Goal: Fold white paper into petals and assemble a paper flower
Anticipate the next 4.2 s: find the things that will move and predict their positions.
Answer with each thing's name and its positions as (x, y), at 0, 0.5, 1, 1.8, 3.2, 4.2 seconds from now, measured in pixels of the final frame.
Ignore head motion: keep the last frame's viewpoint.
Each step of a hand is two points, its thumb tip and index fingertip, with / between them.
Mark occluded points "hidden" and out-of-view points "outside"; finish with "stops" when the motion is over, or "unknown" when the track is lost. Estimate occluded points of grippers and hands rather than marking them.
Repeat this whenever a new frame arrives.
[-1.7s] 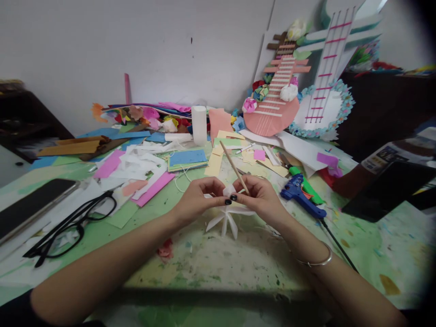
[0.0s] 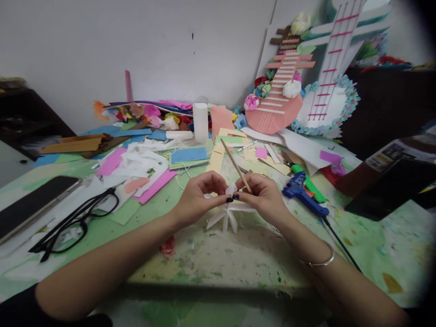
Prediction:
thin wooden stick: (236, 166) (232, 170) (232, 169) (215, 182) (212, 185) (212, 189)
left hand: (235, 198)/(225, 192) (233, 194)/(227, 192) (234, 203)/(225, 193) (230, 194)/(230, 190) stops
right hand: (231, 194)/(235, 192) (229, 203)/(235, 189) (229, 196)/(236, 187) (245, 189)/(225, 183) (243, 189)/(229, 183) (240, 191)/(232, 189)

